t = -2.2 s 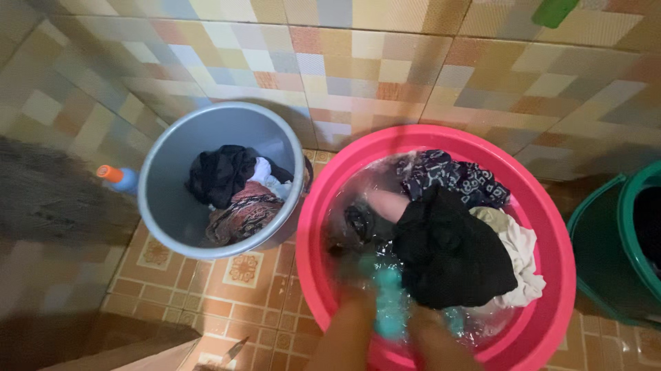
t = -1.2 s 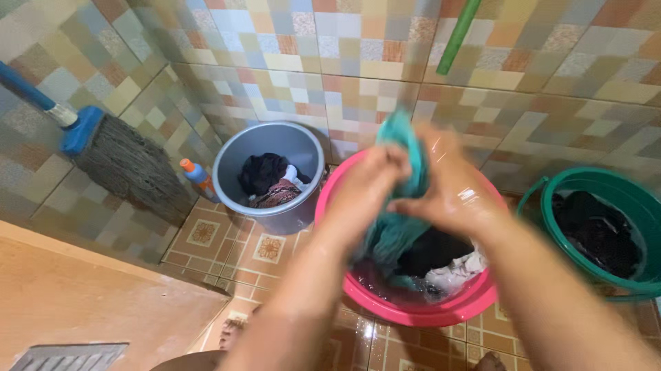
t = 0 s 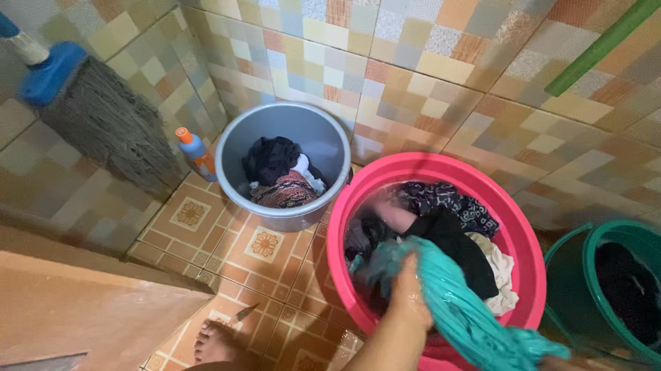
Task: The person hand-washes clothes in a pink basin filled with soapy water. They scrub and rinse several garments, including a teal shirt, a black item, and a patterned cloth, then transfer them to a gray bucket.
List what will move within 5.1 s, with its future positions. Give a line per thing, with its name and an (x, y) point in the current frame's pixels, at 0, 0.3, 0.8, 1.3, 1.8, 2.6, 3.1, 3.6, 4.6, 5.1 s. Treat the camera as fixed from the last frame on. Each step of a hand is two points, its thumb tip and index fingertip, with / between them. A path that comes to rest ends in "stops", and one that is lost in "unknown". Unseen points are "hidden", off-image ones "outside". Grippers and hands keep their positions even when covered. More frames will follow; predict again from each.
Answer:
teal shirt: (452, 299) (420, 272) (389, 273) (418, 285) (413, 284) (458, 303) (442, 275) (433, 278) (407, 269) (455, 303)
left hand: (409, 251)/(431, 253) (465, 287)/(456, 271) (385, 287)/(392, 301) (380, 258)/(412, 255) (411, 279)/(420, 271) (455, 299)/(466, 309) (437, 301)/(420, 265) (431, 294)/(431, 251) (406, 265)/(404, 250) (427, 264)/(460, 277)
right hand: (503, 365)/(509, 334) (456, 323)/(453, 253) (392, 319)/(386, 293) (429, 339)/(437, 311) (443, 299)/(419, 294) (456, 256)/(443, 251) (454, 258)/(452, 241) (447, 265)/(443, 262) (439, 277)/(425, 278) (475, 276)/(440, 269)

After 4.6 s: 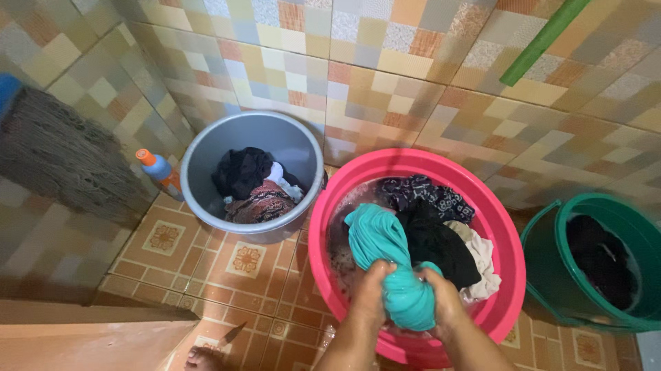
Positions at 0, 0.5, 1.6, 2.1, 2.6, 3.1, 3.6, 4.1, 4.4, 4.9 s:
teal shirt: (393, 268) (442, 298) (406, 284) (258, 182) stops
black and dark gray garment: (354, 233) (354, 233) hidden (352, 244) (374, 264) (462, 262) (459, 290) (452, 241) (435, 265) (433, 275)
left hand: (389, 267)/(386, 251) (408, 264)/(442, 273) (377, 243)/(386, 241) (293, 224)/(311, 213) (345, 263)/(344, 252) (417, 285)/(415, 252) (408, 234)/(409, 233) (482, 133)/(478, 132) (393, 195)/(386, 175) (376, 248)/(373, 240)
right hand: (424, 273)/(410, 276) (456, 271)/(423, 267) (434, 210)/(433, 213) (351, 244)/(347, 227) (381, 315)/(379, 309) (522, 258)/(540, 238) (485, 288)/(492, 260) (425, 291)/(434, 280) (455, 256)/(452, 268) (468, 266)/(452, 243)

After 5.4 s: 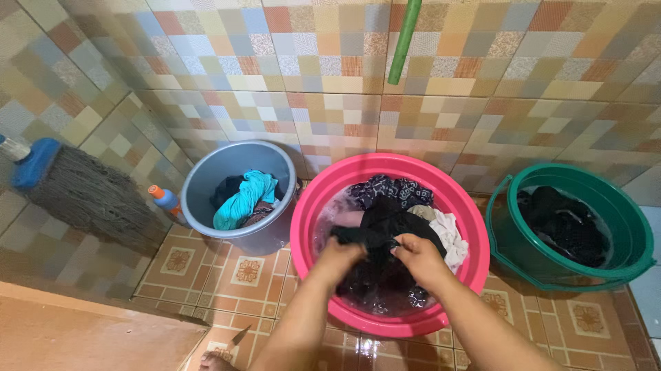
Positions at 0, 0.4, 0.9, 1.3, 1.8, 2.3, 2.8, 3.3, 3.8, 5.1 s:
black and dark gray garment: (374, 258) (391, 248) (381, 261) (382, 252) (402, 245) (387, 247) (393, 268) (378, 212) (373, 225) (376, 282)
left hand: (364, 248)/(360, 247) (367, 256)/(360, 243) (335, 226)/(340, 229) (370, 231)/(372, 227) (371, 253)/(375, 241) (303, 215)/(312, 213) (381, 243)/(390, 231) (364, 143)/(367, 149) (257, 144)/(264, 144) (348, 296)/(349, 290)
right hand: (391, 252)/(386, 249) (412, 215)/(411, 209) (415, 241)/(424, 232) (390, 240)/(387, 238) (440, 194)/(435, 192) (463, 209)/(461, 209) (405, 267)/(412, 246) (370, 302)/(379, 280) (485, 223)/(478, 216) (396, 324)/(389, 301)

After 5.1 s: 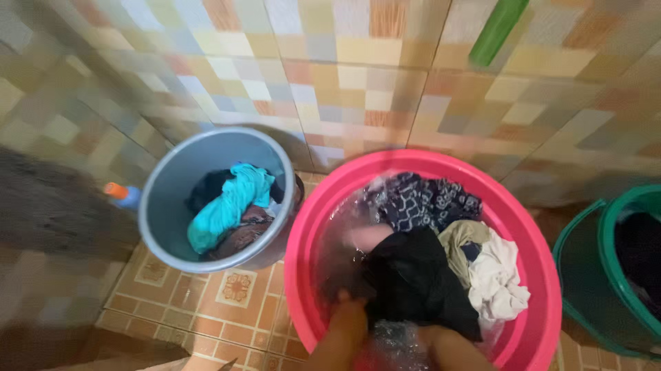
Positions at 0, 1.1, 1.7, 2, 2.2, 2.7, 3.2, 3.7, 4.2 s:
black and dark gray garment: (395, 314) (412, 309) (400, 311) (401, 309) (419, 292) (408, 319) (365, 342) (396, 328) (379, 317)
left hand: (360, 330)/(361, 321) (358, 309)/(355, 289) (370, 292)/(366, 276) (355, 291)/(352, 284) (333, 230)/(336, 212) (426, 300)/(428, 303) (366, 317)/(371, 300) (380, 298)/(395, 302) (360, 277)/(377, 281)
right hand: outside/(410, 340) (458, 323)/(460, 303) (415, 357)/(409, 328) (446, 334)/(430, 310) (487, 291)/(481, 271) (409, 321)/(416, 283) (361, 368)/(376, 344) (395, 309)/(397, 309) (383, 345)/(376, 296)

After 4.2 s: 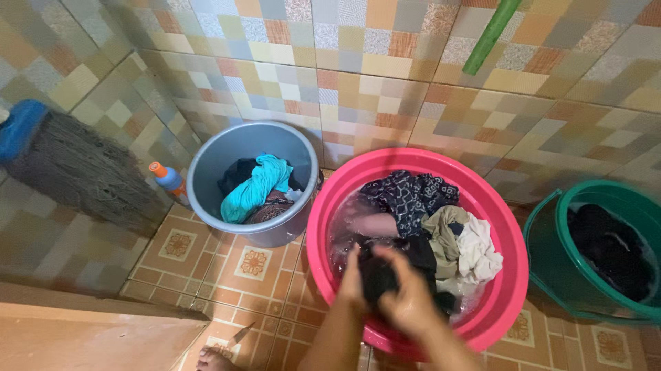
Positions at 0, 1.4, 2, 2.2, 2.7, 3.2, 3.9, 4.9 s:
black and dark gray garment: (379, 278) (380, 285) (425, 282) (387, 284) (385, 294) (436, 281) (388, 276) (447, 274)
left hand: (362, 249)/(377, 254) (373, 282)/(387, 279) (388, 266)/(394, 262) (370, 272)/(389, 273) (362, 291)/(367, 312) (409, 259)/(421, 248) (387, 295)/(379, 296) (418, 256)/(438, 264)
right hand: (384, 294)/(379, 255) (380, 266)/(396, 263) (415, 236)/(429, 234) (394, 297)/(383, 275) (383, 286)/(381, 274) (493, 288)/(480, 276) (383, 309)/(384, 299) (449, 226)/(446, 218)

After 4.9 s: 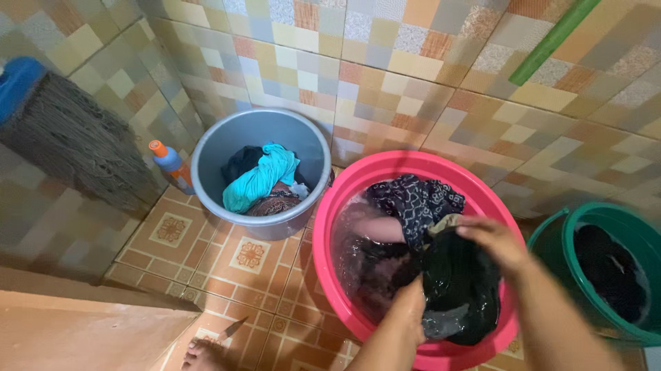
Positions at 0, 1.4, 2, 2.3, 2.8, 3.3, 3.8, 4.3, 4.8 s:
black and dark gray garment: (458, 286) (415, 291) (252, 170) stops
navy and white patterned cloth: (416, 202) (416, 202) (416, 202) (424, 199) (416, 236) (447, 282) (549, 243) (512, 271) (479, 268)
left hand: (429, 265)/(448, 275) (413, 286)/(397, 264) (315, 197)/(313, 194) (357, 244)/(349, 236) (380, 282)/(394, 240) (415, 302)/(411, 286) (426, 207)/(416, 180) (396, 177)/(392, 162) (470, 167)/(465, 134)
right hand: (462, 238)/(458, 228) (389, 241)/(419, 224) (441, 217)/(454, 210) (398, 232)/(416, 209) (431, 316)/(424, 301) (515, 342)/(511, 324) (619, 258)/(644, 228) (570, 246)/(592, 231) (490, 241)/(481, 247)

